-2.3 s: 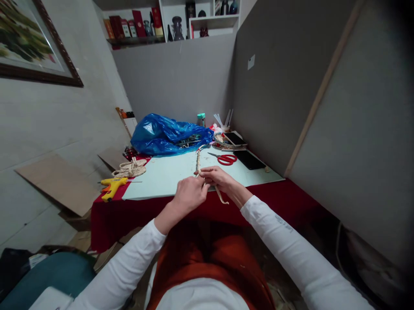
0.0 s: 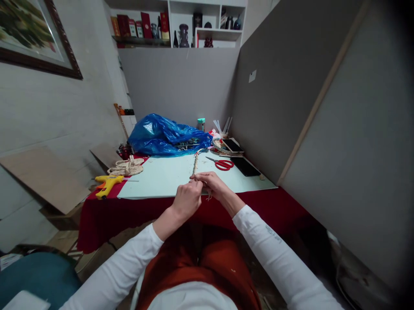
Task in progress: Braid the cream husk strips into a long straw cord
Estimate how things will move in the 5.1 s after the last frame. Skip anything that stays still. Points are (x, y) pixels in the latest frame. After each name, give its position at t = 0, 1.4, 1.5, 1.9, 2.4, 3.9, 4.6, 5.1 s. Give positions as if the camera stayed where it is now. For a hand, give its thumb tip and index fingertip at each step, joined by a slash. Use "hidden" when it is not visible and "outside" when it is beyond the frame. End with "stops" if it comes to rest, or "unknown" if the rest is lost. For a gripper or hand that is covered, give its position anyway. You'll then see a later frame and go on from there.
braided cream husk cord: (195, 168) (199, 165) (198, 162) (191, 154) (190, 155) (192, 154) (196, 167) (201, 179)
left hand: (200, 190)/(203, 191) (202, 176)/(198, 179) (202, 175)/(197, 178) (196, 159)/(193, 163) (195, 158)/(193, 162) (198, 161)/(194, 166) (198, 171)/(193, 174) (195, 154)/(193, 158)
right hand: (196, 177)/(193, 179) (206, 173)/(208, 180) (208, 168)/(209, 173) (200, 153)/(200, 159) (199, 160)/(200, 164) (198, 156)/(202, 165) (197, 149)/(195, 149) (198, 151)/(201, 149)

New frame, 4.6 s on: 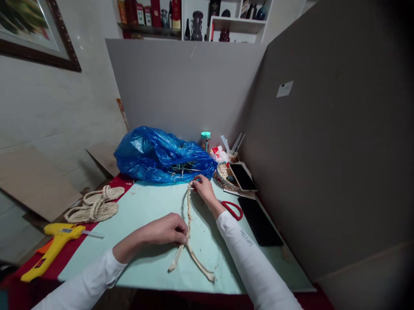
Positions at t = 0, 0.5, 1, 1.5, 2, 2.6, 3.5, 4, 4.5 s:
braided cream husk cord: (189, 219) (196, 225) (193, 222) (190, 223) (195, 220) (203, 221) (206, 218) (203, 220) (195, 218)
left hand: (188, 244)/(180, 248) (189, 202)/(186, 205) (195, 185)/(197, 184) (193, 184)/(193, 182) (191, 183)/(193, 178) (193, 184)/(194, 183) (196, 190)/(197, 186) (196, 185)/(197, 186) (194, 184)/(196, 180)
right hand: (194, 182)/(192, 180) (196, 182)/(200, 178) (200, 183)/(202, 176) (197, 184)/(192, 180) (197, 183)/(192, 182) (195, 184)/(195, 182) (198, 183)/(197, 179) (197, 186)/(195, 180) (198, 182)/(201, 177)

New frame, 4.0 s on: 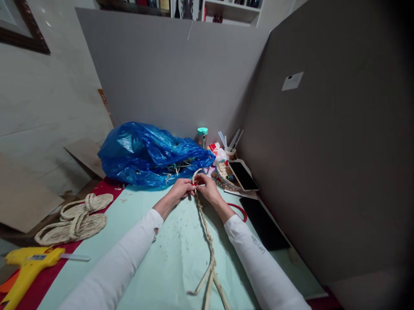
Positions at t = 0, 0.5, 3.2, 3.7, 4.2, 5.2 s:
braided cream husk cord: (204, 226) (196, 223) (198, 174) (197, 173) (191, 171) (190, 174)
right hand: (197, 188)/(194, 181) (197, 183)/(200, 177) (205, 152)/(205, 151) (204, 149)/(203, 149) (199, 148)/(198, 148) (194, 188)/(192, 188)

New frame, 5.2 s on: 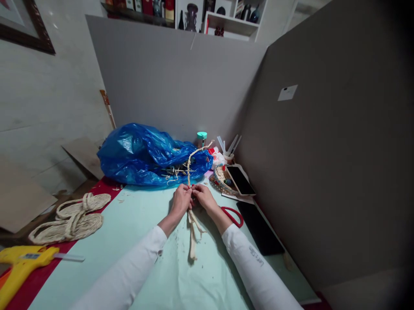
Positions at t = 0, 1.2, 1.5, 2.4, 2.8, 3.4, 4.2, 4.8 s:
braided cream husk cord: (189, 177) (196, 178) (193, 177) (194, 180) (196, 181) stops
left hand: (191, 190)/(190, 191) (192, 190)/(190, 192) (192, 190)/(192, 190) (193, 192)/(193, 191) (196, 191)/(195, 196) (192, 194)/(192, 200) (192, 190)/(194, 192) (191, 195)/(194, 194)
right hand: (192, 190)/(190, 191) (194, 192)/(193, 187) (193, 192)/(192, 185) (194, 187)/(196, 184) (196, 189)/(192, 190) (196, 192)/(192, 190) (196, 189)/(191, 190) (197, 194)/(194, 197)

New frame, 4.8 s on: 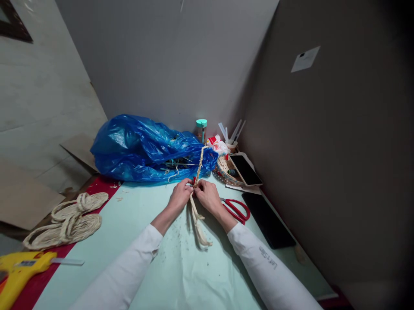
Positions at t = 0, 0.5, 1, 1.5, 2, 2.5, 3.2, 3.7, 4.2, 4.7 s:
braided cream husk cord: (199, 172) (192, 172) (190, 172) (187, 175) (189, 173) (193, 172) (193, 175) (195, 175) (196, 173) (193, 175)
right hand: (199, 188)/(196, 191) (196, 186)/(193, 190) (196, 188)/(193, 192) (196, 187)/(193, 189) (195, 187)/(194, 191) (188, 193)/(191, 186) (197, 197)/(195, 191) (198, 198)/(195, 195) (196, 198)/(192, 195) (191, 200)/(190, 194)

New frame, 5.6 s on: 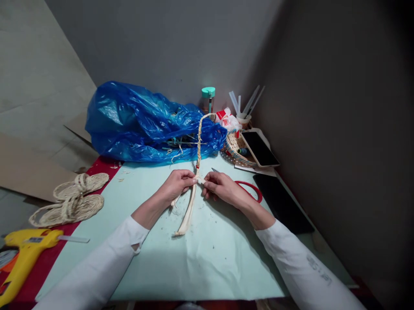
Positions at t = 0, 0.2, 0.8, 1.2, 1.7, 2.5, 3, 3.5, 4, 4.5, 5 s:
braided cream husk cord: (199, 157) (199, 155) (199, 154) (201, 156) (201, 154) (200, 153) (199, 153) (198, 171) (197, 176) (200, 173) (202, 154)
loose cream husk strip: (179, 152) (179, 152) (179, 152) (179, 152) (179, 152) (179, 152) (179, 152) (179, 152) (176, 145) (179, 145) (194, 149)
left hand: (200, 182)/(197, 182) (202, 180)/(199, 180) (202, 177)/(203, 178) (203, 178)/(207, 176) (203, 178)/(204, 177) (200, 176)/(201, 180) unknown
right hand: (204, 184)/(204, 188) (206, 184)/(204, 187) (206, 177)/(207, 188) (209, 180)/(207, 188) (202, 180)/(207, 183) (203, 181)/(207, 190) (203, 180)/(205, 190) (193, 148)/(191, 150) (184, 145)/(185, 147) (186, 147)/(189, 151) (208, 164)/(207, 167)

